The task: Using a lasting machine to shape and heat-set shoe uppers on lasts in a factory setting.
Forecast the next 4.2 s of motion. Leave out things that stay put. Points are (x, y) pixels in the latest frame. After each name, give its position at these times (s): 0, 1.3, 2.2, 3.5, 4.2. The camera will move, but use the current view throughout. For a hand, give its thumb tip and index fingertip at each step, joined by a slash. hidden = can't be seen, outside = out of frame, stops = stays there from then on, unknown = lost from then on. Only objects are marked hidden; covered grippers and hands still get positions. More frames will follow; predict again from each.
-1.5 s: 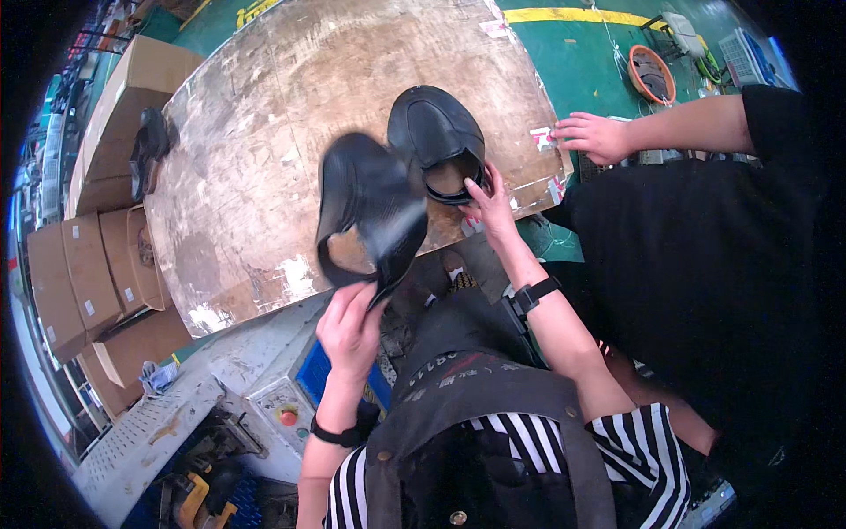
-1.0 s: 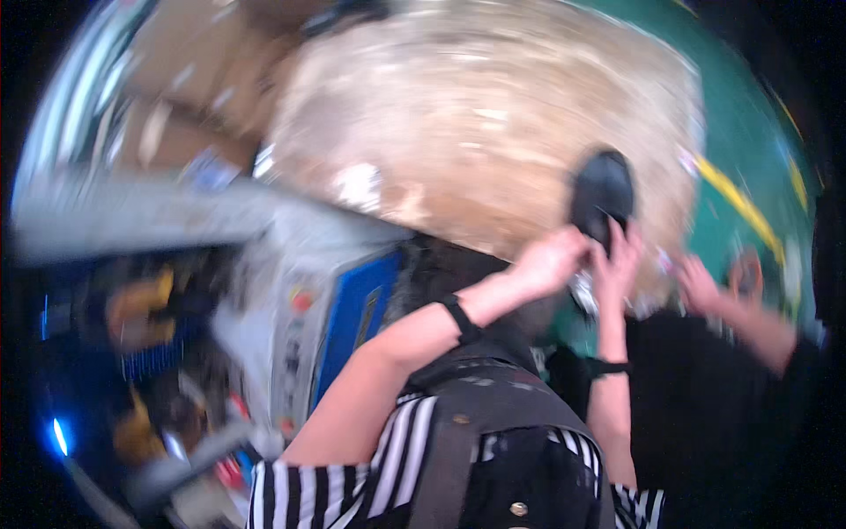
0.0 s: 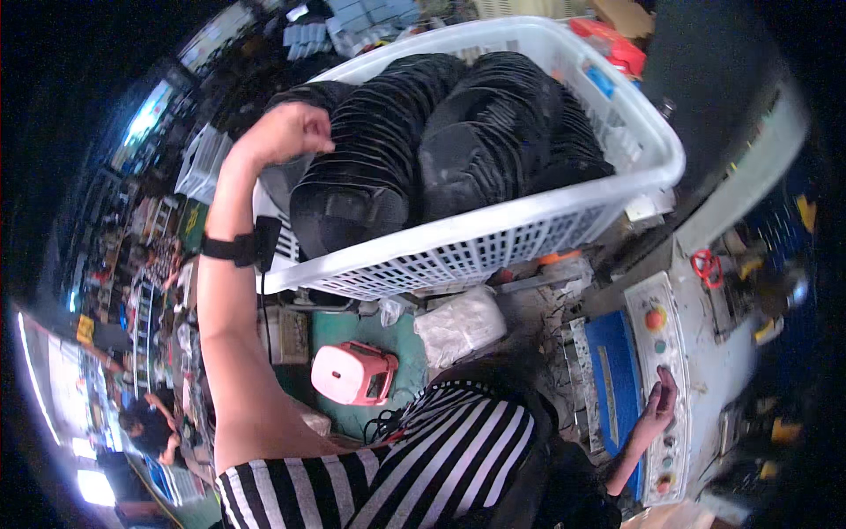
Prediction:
black leather shoe upper: (293, 152) (363, 30) (757, 303) (766, 291) (749, 272)
left hand: (327, 143)/(322, 136) outside (790, 233)/(793, 230) (732, 269)/(746, 272) (727, 341)/(733, 345)
right hand: (659, 388)/(664, 375) (679, 216)/(685, 178) (806, 299)/(801, 292) (735, 326)/(727, 323) (743, 302)/(733, 302)

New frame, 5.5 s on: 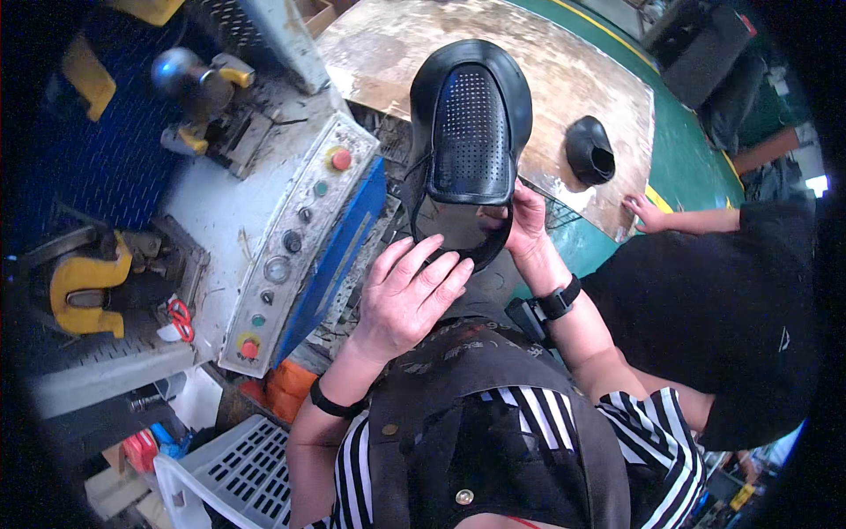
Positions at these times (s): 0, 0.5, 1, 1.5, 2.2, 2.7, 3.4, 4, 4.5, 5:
black leather shoe upper: (468, 145) (569, 135) (622, 124) (596, 108) (587, 102) (586, 90) (588, 87) (570, 89) (497, 81) (423, 90)
left hand: (456, 287)/(468, 267) (543, 234)/(566, 209) (612, 151)/(626, 139) (578, 108)/(600, 101) (566, 106)/(577, 103) (571, 101)/(578, 99) (565, 91)/(573, 88) (554, 84)/(556, 83) (476, 69)/(482, 66) (396, 79)/(400, 70)
right hand: (518, 186)/(494, 165) (582, 179)/(563, 162) (612, 175)/(599, 158) (599, 150)/(587, 139) (608, 181)/(607, 167) (602, 139)/(610, 115) (573, 116)/(582, 95) (559, 106)/(571, 83) (533, 132)/(534, 111) (529, 189)/(529, 172)

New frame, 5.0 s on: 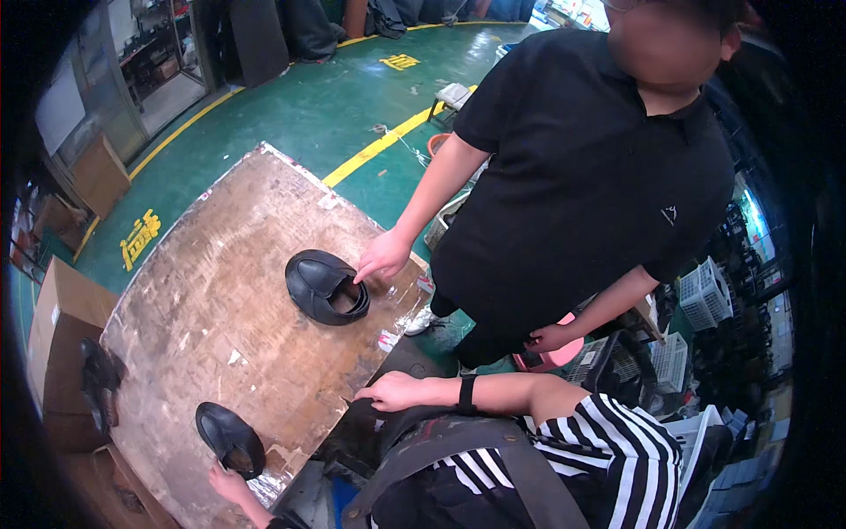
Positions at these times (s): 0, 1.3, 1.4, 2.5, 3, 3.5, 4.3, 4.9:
black leather shoe upper: hidden hidden hidden hidden hidden (717, 456) (708, 452) outside
left hand: (224, 471)/(212, 463) (299, 404)/(278, 399) (284, 424)/(264, 421) (274, 463)/(266, 459) outside (721, 450)/(723, 448) (721, 455)/(724, 457) unknown
right hand: (376, 406)/(356, 397) (388, 324)/(372, 307) (383, 317)/(366, 299) (368, 292)/(357, 276) (364, 465)/(357, 471) outside outside outside

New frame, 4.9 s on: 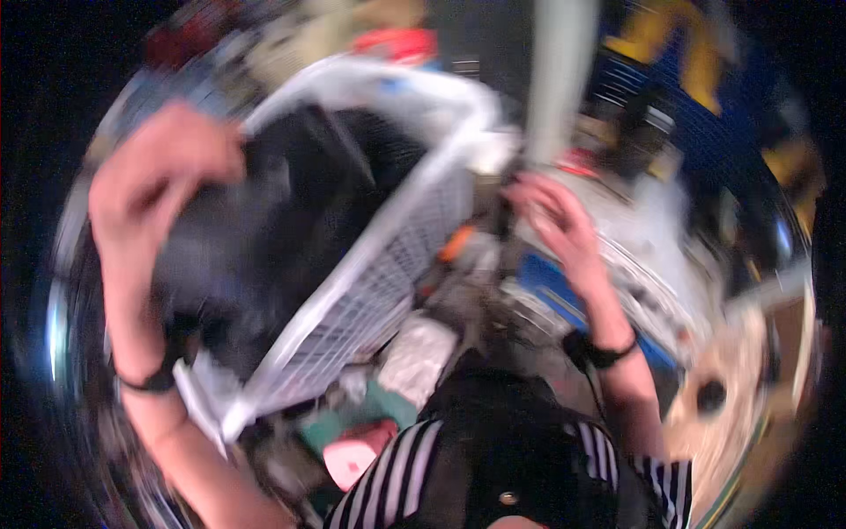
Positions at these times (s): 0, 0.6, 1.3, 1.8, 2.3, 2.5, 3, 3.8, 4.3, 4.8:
black leather shoe upper: (258, 231) (742, 303) (747, 237) (750, 253) (759, 272) (757, 277) (750, 260) (738, 236) (736, 239) (739, 272)
left hand: (214, 169)/(225, 166) (761, 239)/(756, 246) (756, 163)/(757, 166) (763, 182)/(763, 188) (763, 205)/(786, 219) (764, 210)/(788, 230) (765, 236)/(782, 251) (762, 231)/(778, 236) (764, 272)/(774, 273) (672, 280)/(680, 276)
right hand: (531, 219)/(524, 180) (773, 313)/(768, 297) (799, 248)/(791, 232) (785, 230)/(776, 227) (763, 310)/(753, 298) (736, 329)/(733, 310) (724, 290)/(710, 281) (717, 268)/(715, 267) (715, 269)/(710, 267) (718, 281)/(719, 283)

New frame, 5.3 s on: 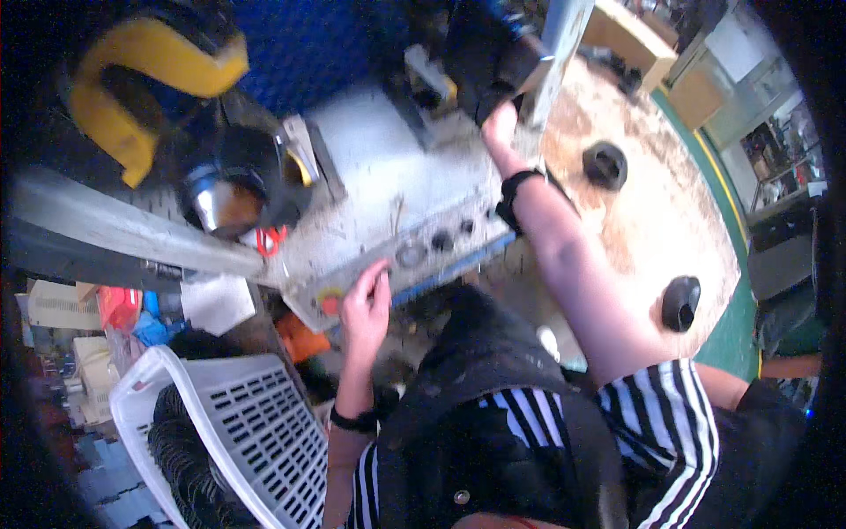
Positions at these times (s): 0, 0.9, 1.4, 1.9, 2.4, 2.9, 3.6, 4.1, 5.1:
black leather shoe upper: (241, 176) (232, 208) (456, 275) (549, 236) (610, 230) (655, 258) (684, 324) (684, 309) hidden
black leather shoe upper: (489, 56) (482, 59) (477, 61) (469, 64) (456, 68) stops
left hand: (383, 278)/(384, 264) (195, 235)/(182, 214) (450, 299)/(480, 280) (227, 235)/(225, 220) (570, 306)/(591, 301) (620, 296)/(633, 293) (687, 319)/(696, 323) (671, 317)/(679, 324) (397, 439)/(383, 429)
right hand: (480, 104)/(477, 106) (487, 85)/(484, 97) (494, 259)/(472, 244) (595, 252)/(593, 243) (654, 290)/(645, 272) (667, 298)/(663, 279) (685, 338)/(685, 331) (694, 335)/(690, 329) (560, 241)/(556, 230)

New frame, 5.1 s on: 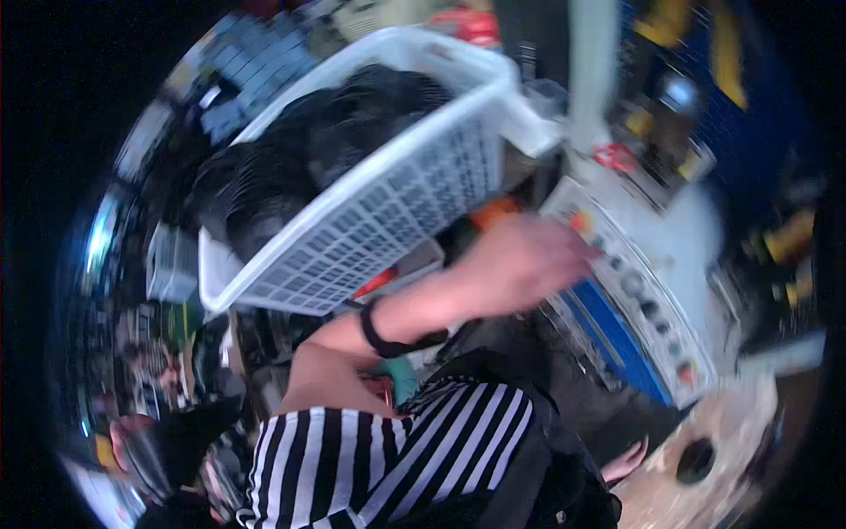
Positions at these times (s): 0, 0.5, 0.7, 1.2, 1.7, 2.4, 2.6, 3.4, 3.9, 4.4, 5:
black leather shoe upper: (783, 287) (783, 287) (783, 287) (783, 287) (783, 287) (783, 287) (783, 287) (783, 287) (783, 287) (783, 287) (791, 307)
black leather shoe upper: hidden (236, 204) (227, 195) (541, 77) (682, 166) (672, 139) (666, 123) (684, 137) (677, 126) (724, 132) (700, 142)
left hand: (579, 278)/(593, 264) (208, 185)/(199, 180) (189, 169)/(188, 163) (468, 135)/(463, 116) (634, 173)/(633, 174) (670, 82)/(694, 78) (664, 82)/(691, 87) (619, 119)/(631, 112) (598, 167)/(611, 164) (704, 204)/(716, 204) (773, 313)/(778, 301)
right hand: (639, 443)/(647, 438) (518, 235)/(512, 229) (489, 215)/(484, 209) (532, 76)/(521, 69) (652, 233)/(642, 227) (716, 131)/(704, 132) (687, 207)/(669, 196) (671, 195)/(670, 197) (676, 175)/(662, 182) (783, 347)/(788, 348) (680, 341)/(677, 332)

